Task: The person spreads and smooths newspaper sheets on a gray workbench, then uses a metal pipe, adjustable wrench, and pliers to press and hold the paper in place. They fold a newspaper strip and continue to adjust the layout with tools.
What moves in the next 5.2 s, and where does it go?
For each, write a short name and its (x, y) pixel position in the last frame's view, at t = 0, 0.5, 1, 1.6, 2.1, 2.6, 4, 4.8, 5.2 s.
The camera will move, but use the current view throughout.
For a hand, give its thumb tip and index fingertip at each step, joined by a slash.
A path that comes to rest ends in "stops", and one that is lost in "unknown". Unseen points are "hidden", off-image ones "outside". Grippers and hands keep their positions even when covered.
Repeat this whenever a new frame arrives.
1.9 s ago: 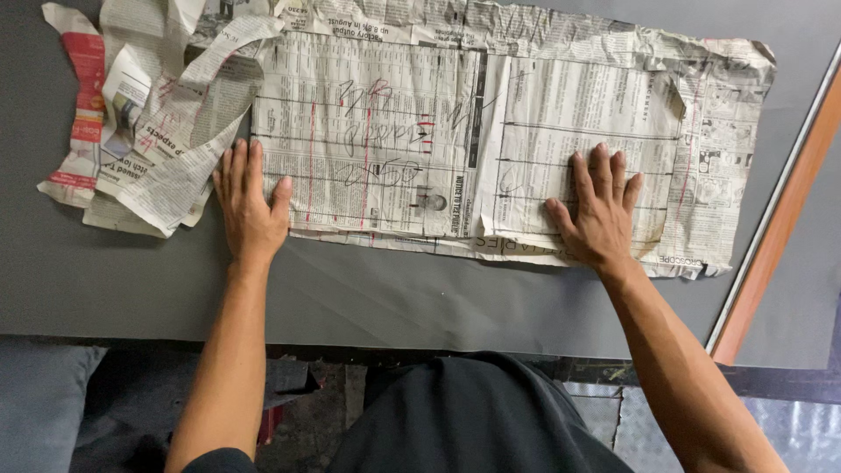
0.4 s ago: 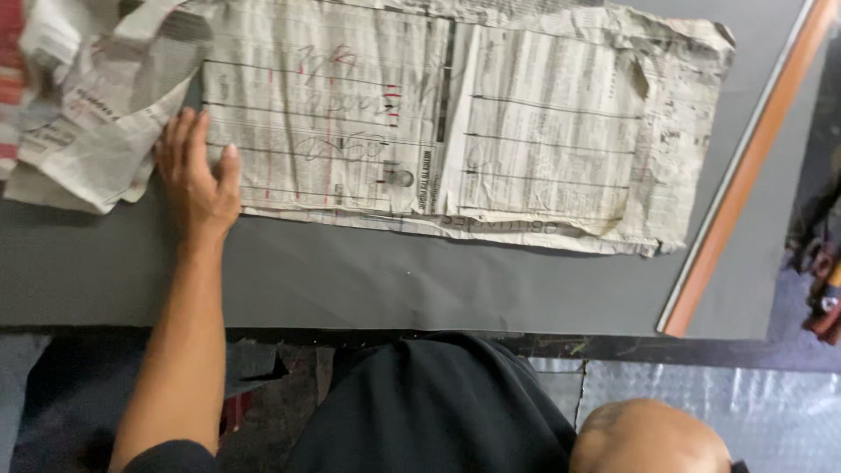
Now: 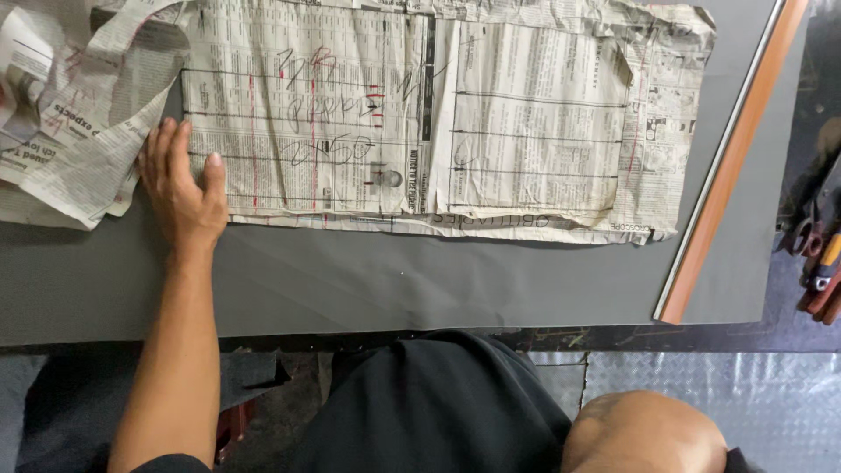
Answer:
newspaper pattern with black lines and handwriting: (407, 116) (407, 116) (407, 116) (405, 107) (443, 118) (463, 123) (489, 73) (570, 78) (573, 49)
large newspaper sheet with Business headline: (447, 116) (447, 116) (447, 116) (447, 116) (417, 111) (413, 127) (376, 75) (278, 135) (278, 135)
left hand: (216, 155)/(187, 123) (215, 149)/(182, 116) (232, 159)/(189, 119) (224, 168)/(186, 123) (224, 169)/(172, 131) (200, 119)/(140, 56) (318, 167)/(267, 118) (324, 178)/(298, 130) (344, 192)/(316, 145)
right hand: (542, 424)/(510, 384) (486, 267)/(465, 251) (536, 186)/(546, 167) (504, 204)/(532, 159) (532, 224)/(561, 178) (502, 262)/(534, 215) (598, 187)/(594, 183) (632, 183)/(660, 142) (531, 152)/(553, 105)

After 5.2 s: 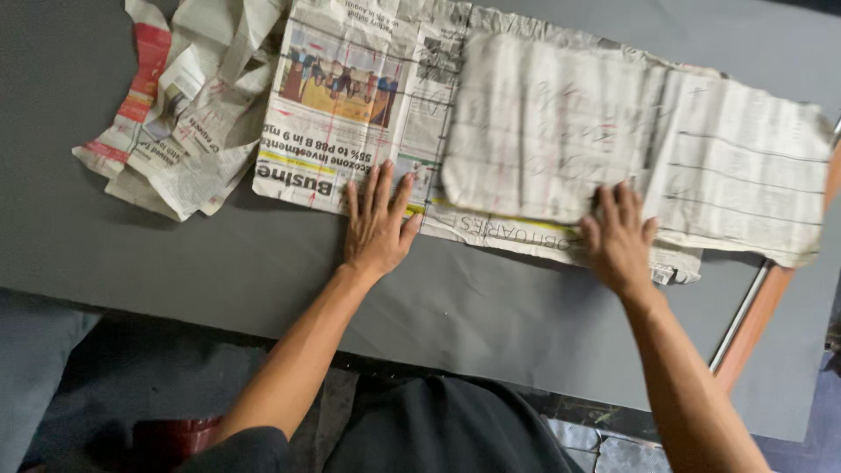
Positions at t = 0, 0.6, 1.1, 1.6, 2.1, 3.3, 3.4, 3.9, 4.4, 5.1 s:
newspaper pattern with black lines and handwriting: (633, 142) (671, 131) (640, 122) (635, 136) (590, 120) (553, 124) (311, 71) stops
large newspaper sheet with Business headline: (486, 131) (486, 131) (486, 131) (381, 123) (417, 115) (435, 177) (438, 173) (405, 120) stops
bunch of curved red and gray newspaper strips: (168, 108) (168, 108) (168, 108) (168, 108) (168, 108) (168, 108) (168, 108) (168, 108) (168, 108) (22, 168)
left hand: (419, 218)/(407, 173) (386, 220)/(368, 173) (329, 207)/(298, 159) (320, 201)/(285, 155) (326, 189)/(298, 149) (443, 260)/(442, 224) (455, 267)/(456, 230) (335, 180)/(332, 160) (112, 126)/(38, 92) (140, 149)/(88, 106)
right hand: (586, 216)/(608, 183) (595, 204)/(641, 168) (574, 200)/(621, 163) (573, 204)/(619, 166) (532, 202)/(562, 163) (510, 189)/(526, 150) (496, 203)/(511, 162) (497, 162)/(525, 122) (509, 145)/(542, 109) (227, 186)/(238, 160)

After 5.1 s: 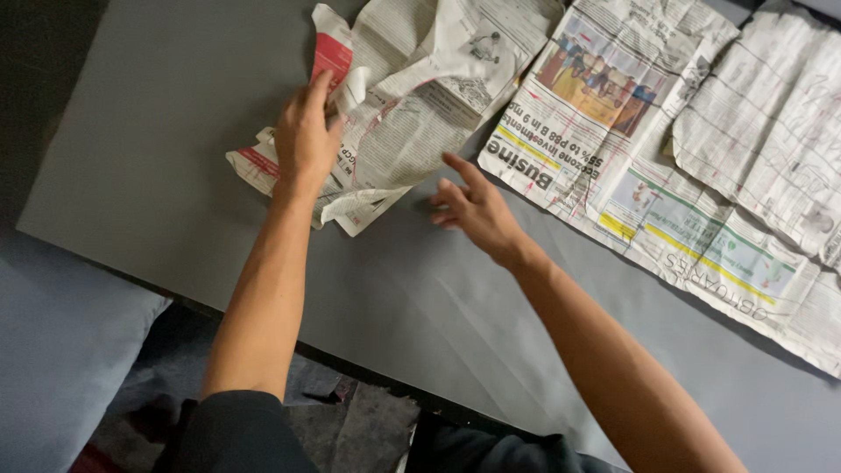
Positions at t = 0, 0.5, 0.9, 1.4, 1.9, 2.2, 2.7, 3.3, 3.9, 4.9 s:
rectangular newspaper strip with cartoon: (434, 112) (454, 129) (500, 175) (595, 248) (672, 298) (710, 338) stops
tapered newspaper piece with colorful pictures: (392, 39) (392, 39) (392, 39) (487, 148) (510, 161) (514, 169) (485, 196) (547, 233) (539, 220) (523, 198)
bunch of curved red and gray newspaper strips: (322, 118) (315, 127) (324, 119) (350, 122) (381, 120) (388, 130) (358, 146) (431, 150) (378, 197) (378, 197)
left hand: (342, 118)/(325, 68) (401, 156)/(358, 73) (375, 138)/(347, 79) (448, 178)/(443, 131) (509, 244)/(510, 201) (517, 242)/(524, 208) (454, 187)/(452, 144) (541, 228)/(549, 188) (547, 217)/(561, 177) (601, 276)/(608, 236)
right hand: (443, 182)/(443, 157) (453, 188)/(457, 201) (558, 254)/(577, 225) (645, 328)/(658, 294) (682, 367)/(698, 342) (688, 392)/(722, 377) (516, 319)/(522, 280) (574, 351)/(578, 318) (610, 345)/(618, 329) (765, 395)/(792, 394)

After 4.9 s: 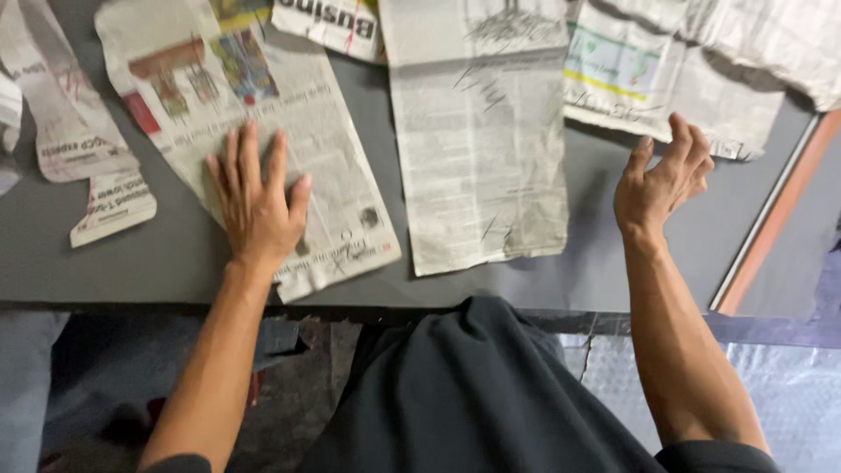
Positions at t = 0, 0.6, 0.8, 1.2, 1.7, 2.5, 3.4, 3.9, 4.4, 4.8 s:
newspaper pattern with black lines and handwriting: (736, 26) (736, 26) outside (545, 26) (507, 78) (491, 72) (430, 75) (376, 77) (584, 79) (584, 79)
large newspaper sheet with Business headline: (591, 53) (591, 53) (510, 84) (475, 123) (440, 170) (340, 169) (382, 172) (324, 123) (395, 107) (395, 107)
rectangular newspaper strip with cartoon: (480, 85) (480, 85) (480, 85) (480, 85) (480, 85) (435, 246) (632, 151) (513, 121) (351, 81) (351, 81)
tapered newspaper piece with colorful pictures: (263, 145) (281, 334) stops
bunch of curved red and gray newspaper strips: (59, 125) (59, 125) (59, 125) (59, 125) (59, 125) (59, 125) (59, 125) (59, 125) (59, 125) (146, 253)
left hand: (309, 181)/(280, 136) (317, 124)/(265, 79) (282, 57)/(223, 33) (267, 60)/(243, 61) (278, 60)/(256, 41) (278, 71)/(204, 23) (211, 60)/outside (173, 69)/(98, 16) (121, 122)/(5, 77) (196, 227)/(83, 194)
right hand: (642, 147)/(673, 122) (598, 97)/(637, 57) (601, 79)/(641, 45) (515, 141)/(528, 113) (458, 191)/(472, 159) (516, 188)/(553, 130) (799, 92)/outside unknown

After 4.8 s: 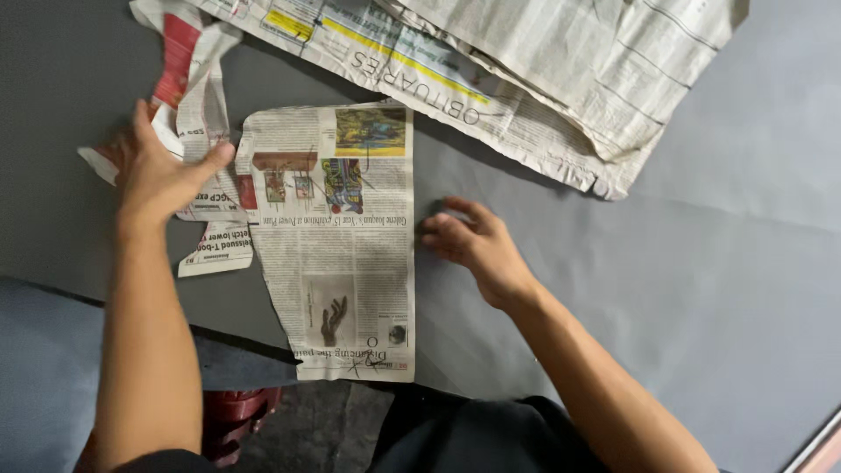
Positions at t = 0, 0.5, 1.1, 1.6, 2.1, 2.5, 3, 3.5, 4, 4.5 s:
rectangular newspaper strip with cartoon: (526, 33) (526, 33) (526, 33) (526, 33) (526, 33) outside outside outside outside (814, 189)
tapered newspaper piece with colorful pictures: (335, 236) (300, 264) (665, 258) (714, 203) (682, 173) (682, 173) (682, 173) (682, 173) (682, 173) (557, 112)
bunch of curved red and gray newspaper strips: (184, 138) (187, 155) (261, 258) (523, 239) (380, 218) (333, 202) stops
long wood and metal straightedge: (821, 449) (821, 449) (821, 449) (821, 449) outside outside outside outside outside outside
left hand: (223, 155)/(126, 107) (208, 155)/(167, 135) (274, 260)/(271, 253) (494, 213)/(476, 179) (352, 185)/(278, 144) (374, 6)/outside outside outside (735, 380)/(751, 332) (569, 176)/(568, 116)
right hand: (440, 217)/(439, 200) (362, 242)/(372, 239) (773, 220)/(779, 205) (828, 164)/(839, 146) outside outside outside outside outside (687, 256)/(729, 215)

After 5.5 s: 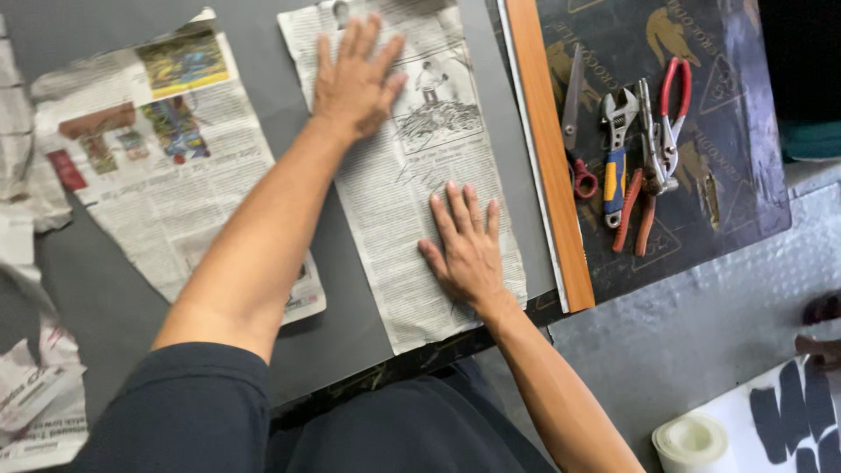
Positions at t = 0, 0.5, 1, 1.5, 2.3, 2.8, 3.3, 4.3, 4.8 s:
rectangular newspaper strip with cartoon: (405, 177) (395, 115) stops
right hand: (421, 242)/(437, 195) (420, 240)/(433, 196) (420, 244)/(431, 199) (425, 237)/(430, 198) (408, 246)/(427, 196) (426, 260)/(449, 217) (491, 262)/(519, 233) (493, 249)/(516, 245) (504, 252)/(507, 257)

